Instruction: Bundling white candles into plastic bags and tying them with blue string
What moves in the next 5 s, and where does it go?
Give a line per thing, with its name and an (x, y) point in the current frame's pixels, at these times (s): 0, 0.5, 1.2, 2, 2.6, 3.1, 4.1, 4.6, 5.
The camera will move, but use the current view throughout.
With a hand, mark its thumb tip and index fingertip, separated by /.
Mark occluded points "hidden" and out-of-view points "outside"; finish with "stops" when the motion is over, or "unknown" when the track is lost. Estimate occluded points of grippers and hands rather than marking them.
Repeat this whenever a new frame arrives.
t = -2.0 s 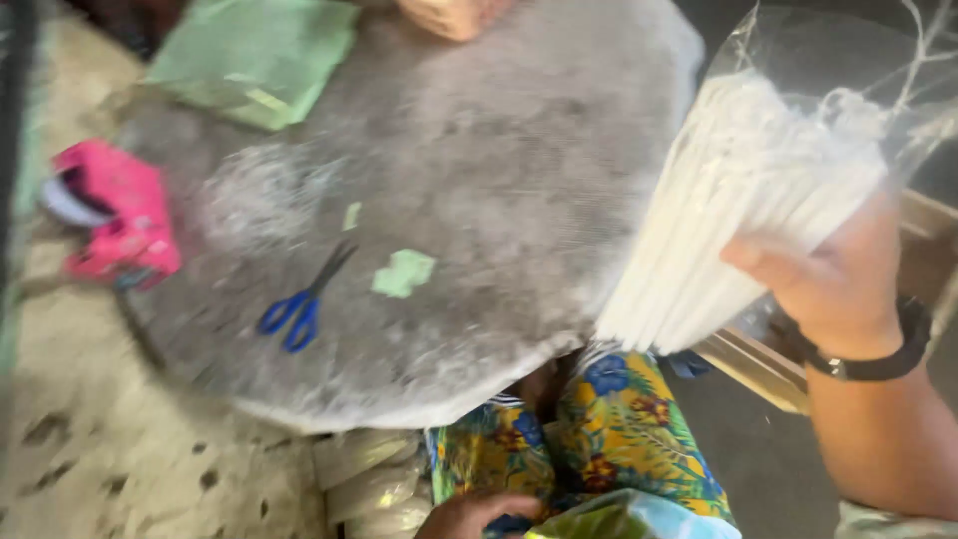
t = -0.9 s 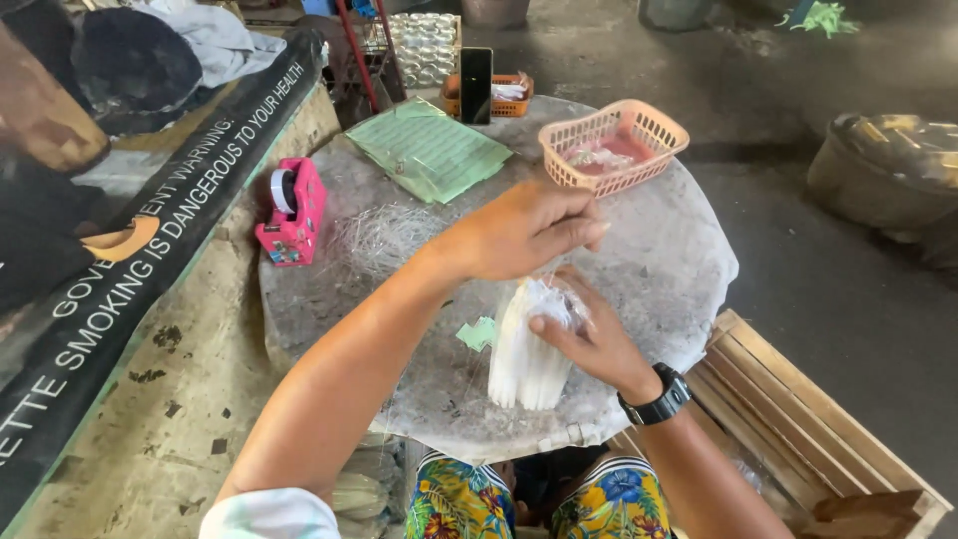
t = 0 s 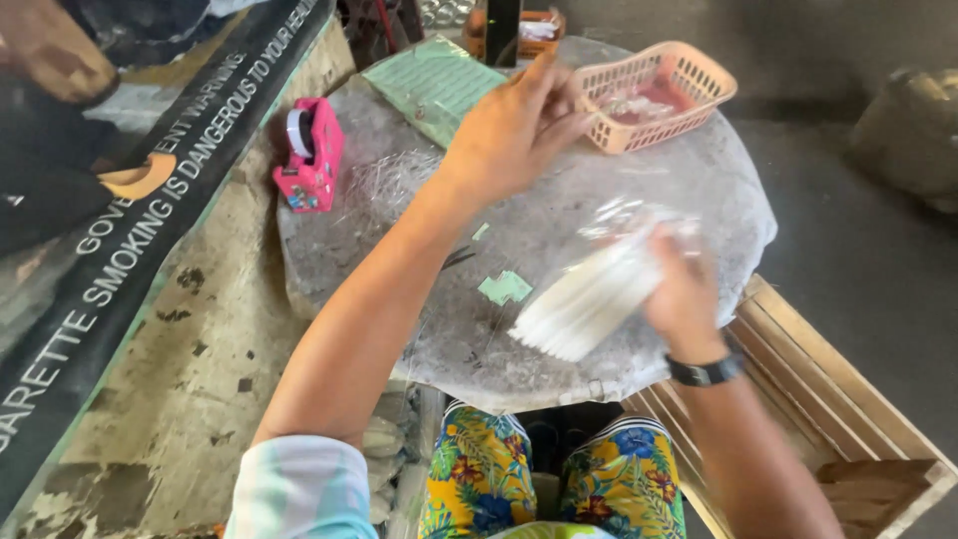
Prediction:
clear bag of white candles: (596, 292) (639, 309) (584, 290) (589, 304) (588, 306) (582, 300) (580, 304) (571, 313) (578, 302)
small green paper label: hidden (500, 288) (499, 236) (621, 252) (571, 347) (563, 352) (568, 343) (570, 340) (555, 344)
left hand: (585, 123)/(570, 59) (496, 288)/(481, 294) (478, 241)/(492, 232) (627, 234)/(620, 242) (635, 226)/(625, 217) (650, 133)/(647, 79) (610, 269)/(592, 244) (625, 277)/(602, 252) (579, 266)/(575, 204)
right hand: (656, 243)/(639, 236) (707, 252)/(679, 264) (623, 223)/(587, 232) (657, 279)/(609, 204) (608, 262)/(588, 236) (611, 231)/(586, 233) (565, 230)/(569, 227) (577, 310)/(563, 272) (560, 277)/(556, 275)

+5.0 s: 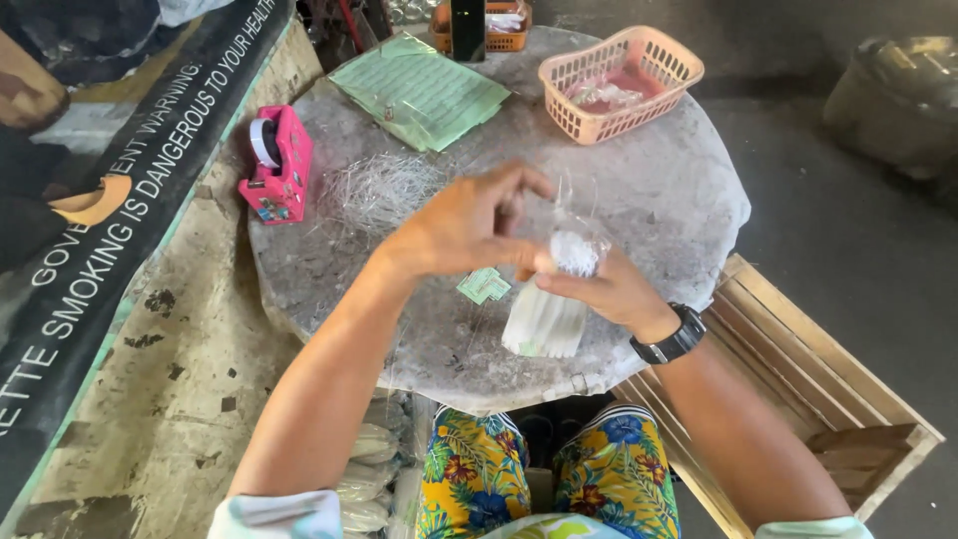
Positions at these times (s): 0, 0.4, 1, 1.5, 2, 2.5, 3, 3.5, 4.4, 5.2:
clear bag of white candles: (551, 302) (545, 306) (552, 298) (556, 300) (547, 303) (545, 309) (543, 310) (543, 320) (565, 304) (303, 245)
thin white string: hidden hidden hidden hidden hidden hidden (375, 187) (396, 152) (547, 261) (535, 275)
left hand: (549, 266)/(543, 202) (580, 229)/(568, 231) (586, 237)/(574, 229) (575, 222)/(567, 214) (567, 227)/(563, 215) (385, 237)/(390, 241) (378, 189)/(375, 190) (392, 137)/(395, 134) (540, 260)/(536, 268) (522, 256)/(574, 258)
right hand: (531, 279)/(527, 276) (521, 293)/(524, 285) (543, 287)/(549, 229) (559, 241)/(566, 252) (551, 245)/(564, 259) (575, 265)/(560, 284) (573, 265)/(555, 280) (567, 279)/(549, 288) (595, 249)/(575, 249) (360, 120)/(362, 147)

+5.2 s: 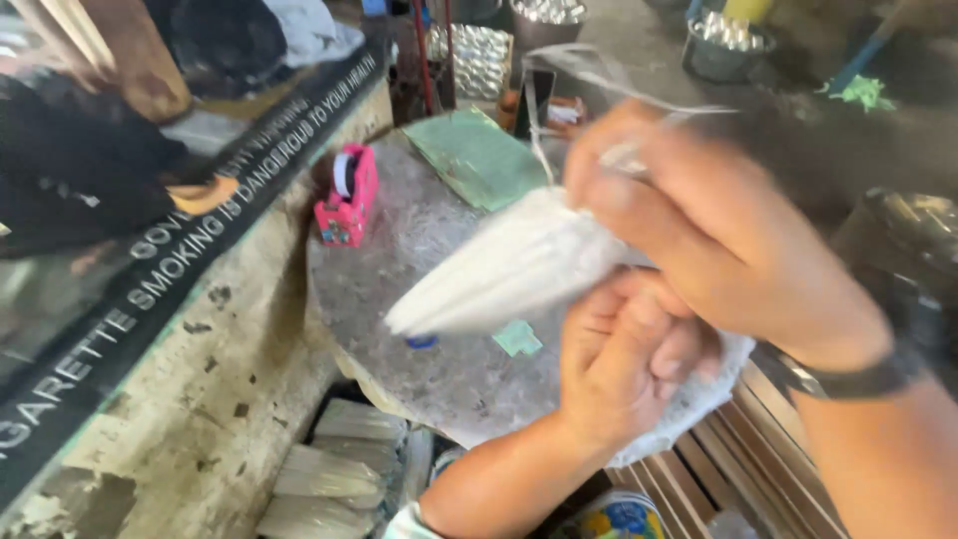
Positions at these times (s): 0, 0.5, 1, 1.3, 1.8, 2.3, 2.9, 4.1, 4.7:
clear bag of white candles: (509, 258) (674, 418) (600, 376) (585, 367) (565, 355) (591, 364) (591, 360) (593, 360) (595, 371)
thin white string: (615, 326) (621, 333) (600, 309) (604, 317) (584, 310) (608, 304) (587, 327) hidden (611, 310)
left hand: (644, 301)/(686, 311) (627, 349)/(625, 372) (587, 301)/(599, 319) (587, 316)/(588, 331) (579, 295)/(576, 308) (635, 337)/(633, 331) (620, 367)/(599, 376) (528, 261)/(530, 241) (621, 317)/(619, 319)
right hand: (598, 180)/(567, 197) (685, 379)/(660, 366) (618, 314)/(626, 301) (622, 300)/(604, 299) (597, 306)/(577, 310) (595, 305)/(598, 325) (583, 296)/(590, 315) (617, 299)/(609, 303) (613, 294)/(607, 298)

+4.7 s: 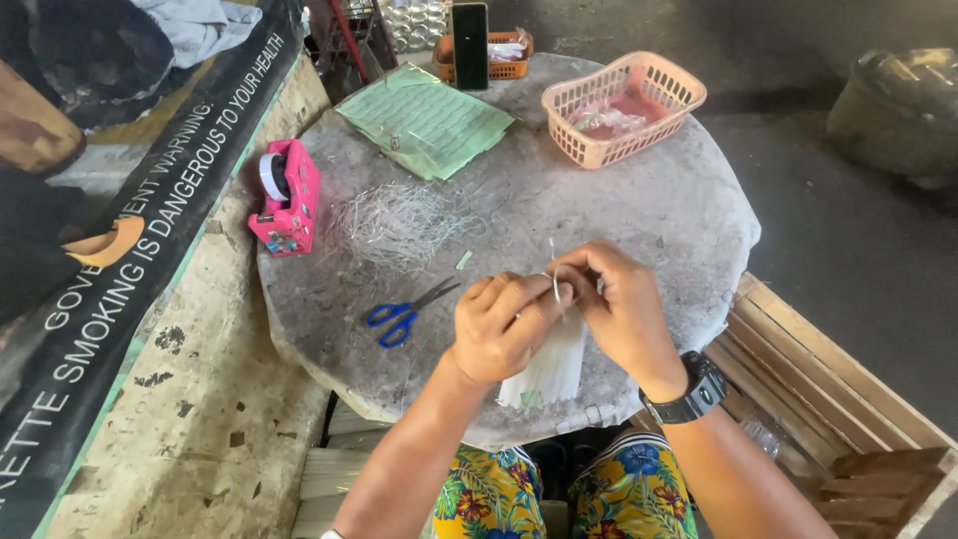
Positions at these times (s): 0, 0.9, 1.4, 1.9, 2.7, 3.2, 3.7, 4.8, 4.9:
thin white string: (555, 287) (576, 274) (576, 279) (576, 304) (565, 301) (563, 308) (571, 295) (580, 301) (581, 301)
left hand: (563, 297)/(563, 297) (575, 269)/(566, 270) (565, 265)/(567, 277) (558, 281)/(544, 283) (563, 296)/(561, 304) (559, 296)/(551, 294) (567, 287)/(562, 287) (578, 289)/(562, 299) (569, 292)/(554, 303)
right hand: (558, 266)/(551, 273) (585, 274)/(575, 273) (576, 294)/(593, 278) (600, 323)/(608, 345) (578, 332)/(564, 328) (575, 326)/(569, 337) (572, 312)/(572, 320) (581, 299)/(580, 302) (583, 297)/(582, 300)

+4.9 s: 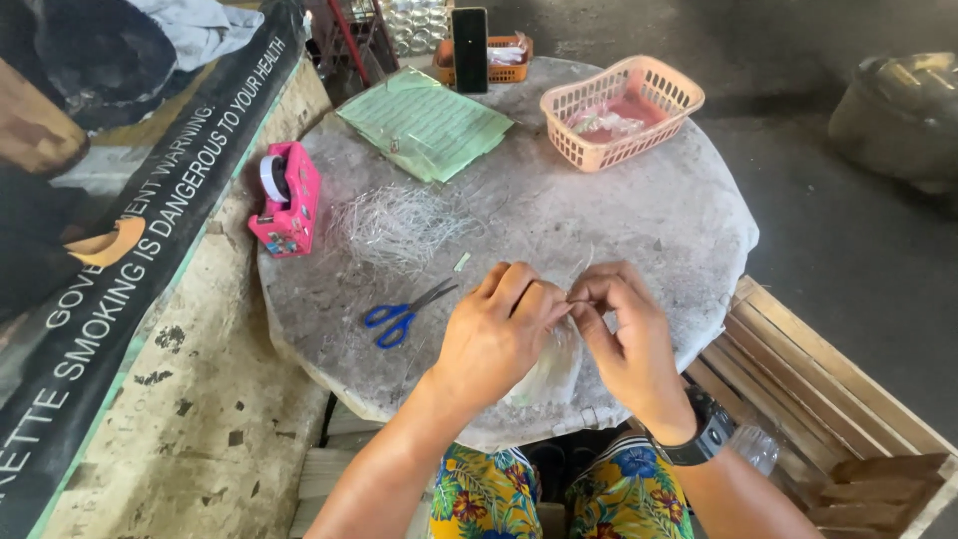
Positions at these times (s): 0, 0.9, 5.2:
left hand: (561, 295)/(546, 305) (564, 299)/(556, 310) outside/(435, 529)
right hand: (575, 300)/(574, 304) (582, 307)/(578, 309) (780, 429)/(776, 401)

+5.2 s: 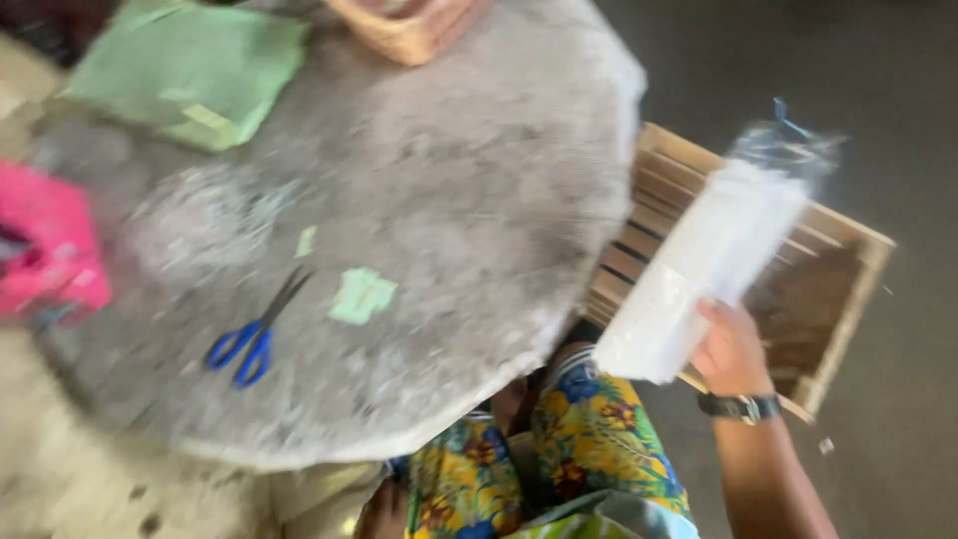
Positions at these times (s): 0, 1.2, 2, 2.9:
clear bag of white candles: (707, 262) (342, 353) (315, 402) (294, 425)
blue string: (784, 117) hidden (178, 257) (254, 327)
left hand: (403, 522)/(419, 496) (235, 288)/(222, 266) (97, 136)/(72, 157) (132, 151)/(116, 192)
right hand: (696, 296)/(688, 264) (380, 326)/(365, 287) (305, 393)/(285, 337) (238, 343)/(250, 328)

